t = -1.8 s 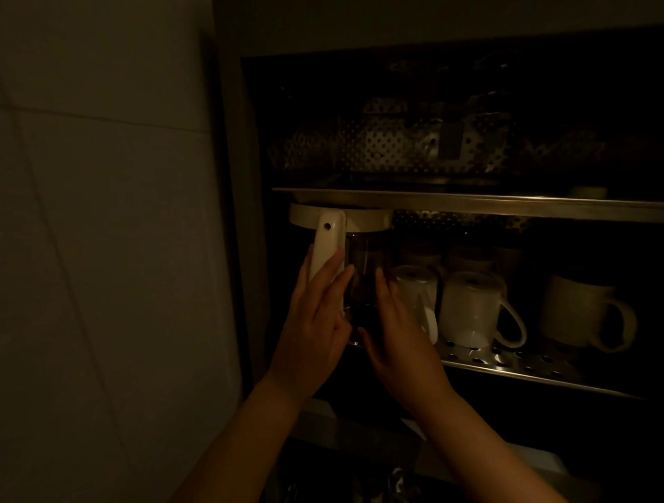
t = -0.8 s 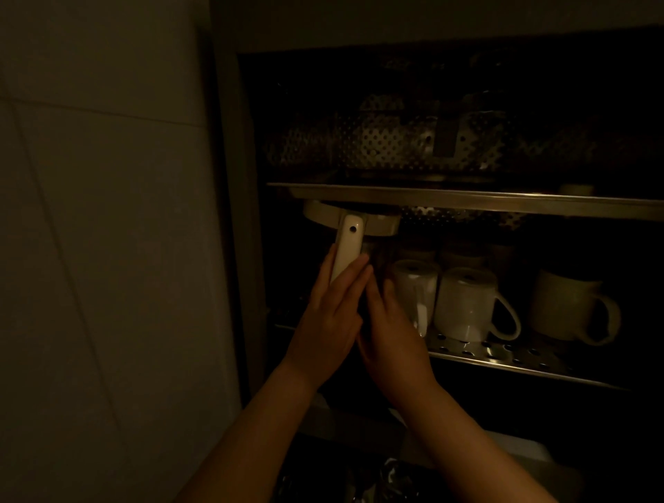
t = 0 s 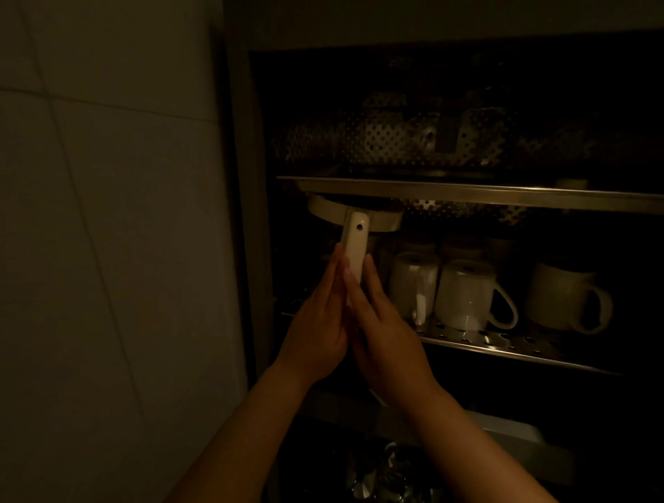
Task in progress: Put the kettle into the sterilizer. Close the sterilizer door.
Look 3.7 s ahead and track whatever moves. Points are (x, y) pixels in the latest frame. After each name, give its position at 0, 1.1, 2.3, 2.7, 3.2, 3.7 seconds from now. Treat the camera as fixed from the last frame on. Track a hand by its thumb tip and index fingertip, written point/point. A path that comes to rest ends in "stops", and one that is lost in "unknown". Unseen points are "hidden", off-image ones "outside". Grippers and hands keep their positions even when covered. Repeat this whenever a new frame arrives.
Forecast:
glass kettle with white handle: (352, 261) (340, 262) (337, 270) stops
left hand: (361, 296)/(345, 245) (362, 316)/(360, 261) unknown
right hand: (344, 324)/(347, 264) (361, 328)/(363, 265) unknown

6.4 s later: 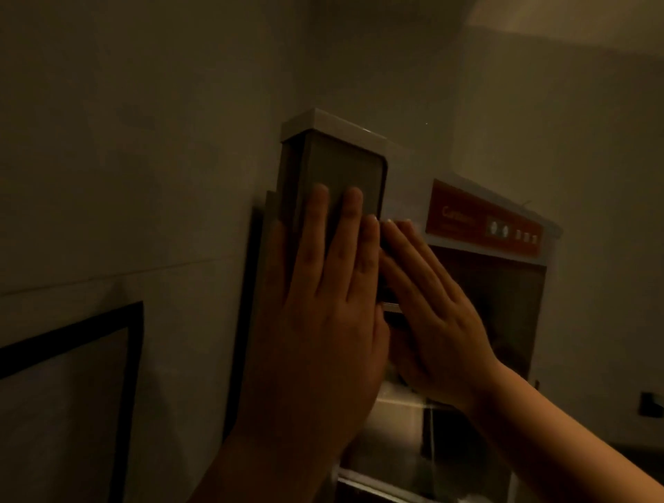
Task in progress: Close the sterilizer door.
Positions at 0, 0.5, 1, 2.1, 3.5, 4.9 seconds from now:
sterilizer glass door with red control panel: (425, 327) (391, 337) (387, 327) (368, 375) stops
left hand: (391, 294)/(385, 213) (351, 327)/(344, 278) (342, 380)/(334, 326) outside outside outside
right hand: (374, 304)/(377, 240) (367, 349)/(364, 303) (393, 383)/(386, 336) outside outside outside

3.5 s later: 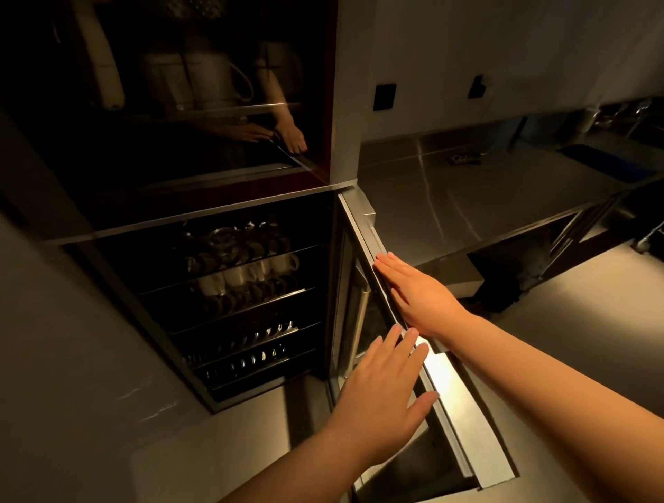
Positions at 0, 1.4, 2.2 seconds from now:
sterilizer glass door with plain silver frame: (403, 384) (224, 323) (218, 280)
left hand: (442, 387)/(429, 333) (227, 295)/(199, 263) (205, 274)/(179, 240)
right hand: (386, 282)/(373, 253) (233, 281)/(241, 238) (245, 276)/(225, 232)

